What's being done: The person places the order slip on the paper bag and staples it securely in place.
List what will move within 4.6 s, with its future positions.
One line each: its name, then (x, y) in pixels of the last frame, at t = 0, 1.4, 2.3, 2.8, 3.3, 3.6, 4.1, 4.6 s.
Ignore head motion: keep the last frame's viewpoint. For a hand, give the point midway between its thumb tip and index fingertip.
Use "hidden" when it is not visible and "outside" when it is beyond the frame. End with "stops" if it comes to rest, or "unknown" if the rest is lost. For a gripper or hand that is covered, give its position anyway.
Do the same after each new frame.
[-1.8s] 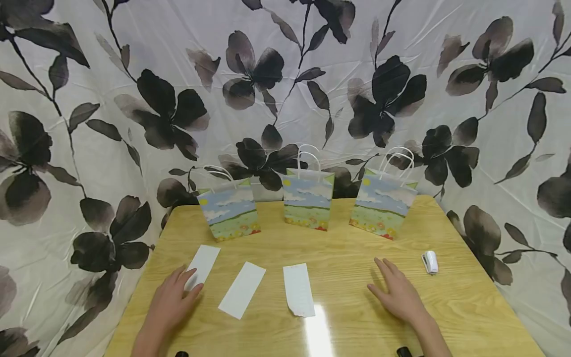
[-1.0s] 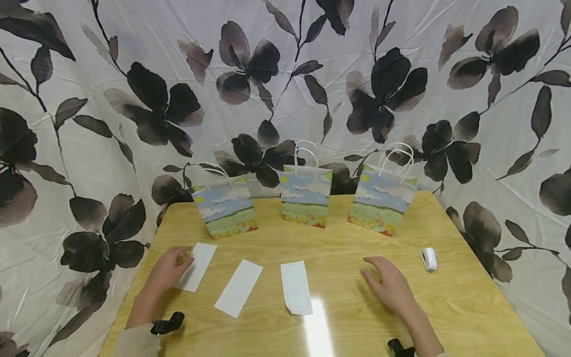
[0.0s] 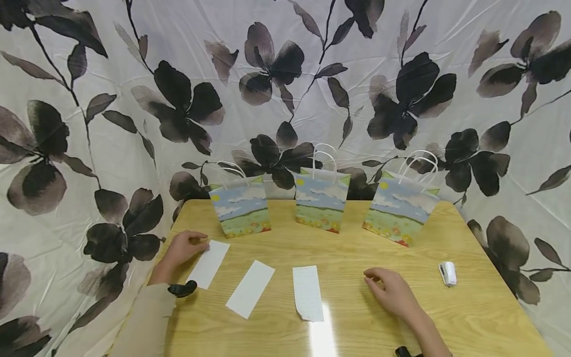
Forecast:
white paper order slip: (208, 265) (210, 261) (215, 260) (224, 232) (230, 211) (230, 208) stops
left hand: (202, 240) (204, 241) (199, 239) (208, 224) (212, 204) (214, 198) (216, 195) (218, 193)
right hand: (354, 275) (353, 279) (354, 279) (344, 273) (347, 276) (343, 272) (308, 244) (276, 211)

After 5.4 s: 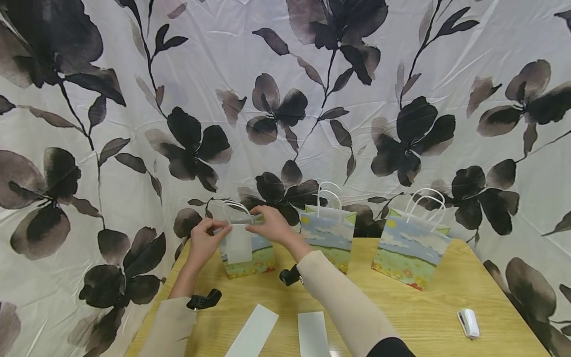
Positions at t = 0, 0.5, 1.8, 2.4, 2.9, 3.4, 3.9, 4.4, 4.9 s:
right hand: (241, 219) (237, 222) (240, 223) (240, 222) (241, 222) (241, 222) (242, 219) (269, 225) (314, 240)

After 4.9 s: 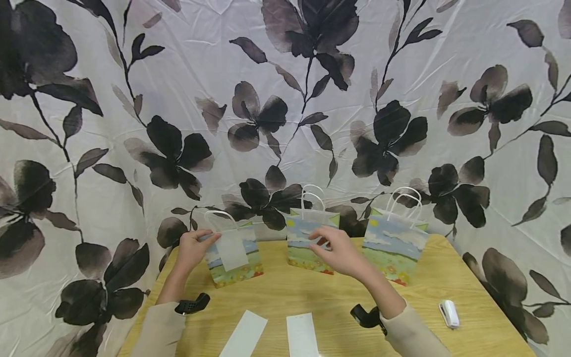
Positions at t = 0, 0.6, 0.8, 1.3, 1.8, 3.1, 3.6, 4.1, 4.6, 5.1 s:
small white stapler: (450, 314) (450, 314) (450, 314) (450, 314) (450, 314) (446, 307) (441, 298) (417, 295) (392, 293) (367, 288)
right hand: (299, 242) (331, 260) (342, 264) (374, 269) (415, 277) (435, 304) (428, 297) (401, 290) (373, 288) (353, 278)

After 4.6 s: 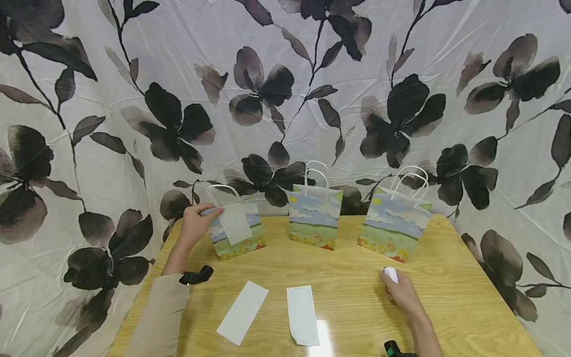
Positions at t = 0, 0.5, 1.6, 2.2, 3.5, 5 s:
small white stapler: (391, 276) (366, 270) (313, 261) (281, 244) (227, 206) (223, 206)
right hand: (371, 269) (352, 259) (298, 257) (268, 242) (218, 203) (217, 209)

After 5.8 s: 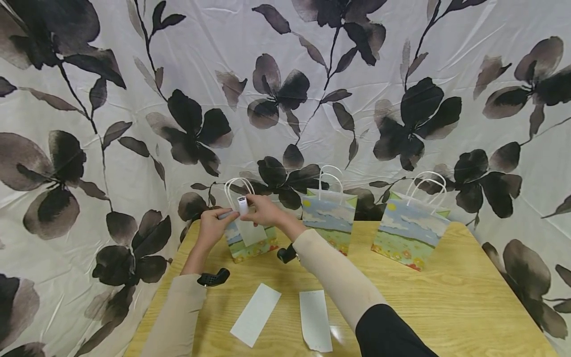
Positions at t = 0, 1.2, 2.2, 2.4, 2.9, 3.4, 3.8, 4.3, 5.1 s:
white paper order slip: (251, 229) (251, 228) (254, 213) (252, 213) (248, 219) stops
small white stapler: (243, 205) (242, 205) (266, 194) (273, 194) (302, 214) (341, 238) (371, 251) (399, 264) (408, 273)
landscape-print paper bag: (251, 232) (252, 231) (250, 217) (249, 219) (248, 225) stops
left hand: (230, 211) (232, 210) (236, 202) (233, 201) (230, 203) (226, 204) (208, 211) (203, 249) (221, 271)
right hand: (233, 210) (234, 212) (249, 201) (256, 201) (287, 214) (324, 235) (353, 246) (382, 256) (387, 269)

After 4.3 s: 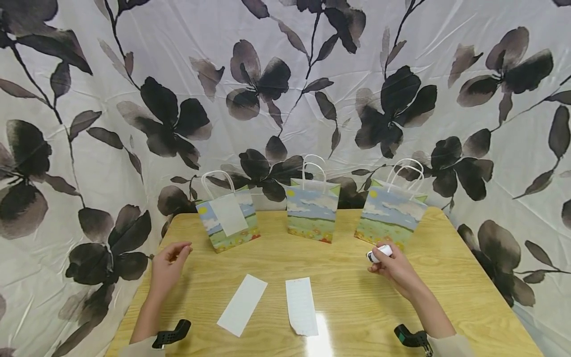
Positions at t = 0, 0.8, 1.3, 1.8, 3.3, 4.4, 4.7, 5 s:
white paper order slip: (243, 305) (243, 305) (243, 305) (243, 305) (243, 305) (239, 308) (238, 301) (243, 291)
small white stapler: (379, 254) (387, 263) (396, 261) (399, 269) (399, 277) stops
left hand: (183, 243) (203, 265) (208, 268) (214, 271) (242, 275) (235, 277) (230, 272) (234, 264)
right hand: (363, 247) (368, 259) (379, 256) (381, 262) (383, 273) stops

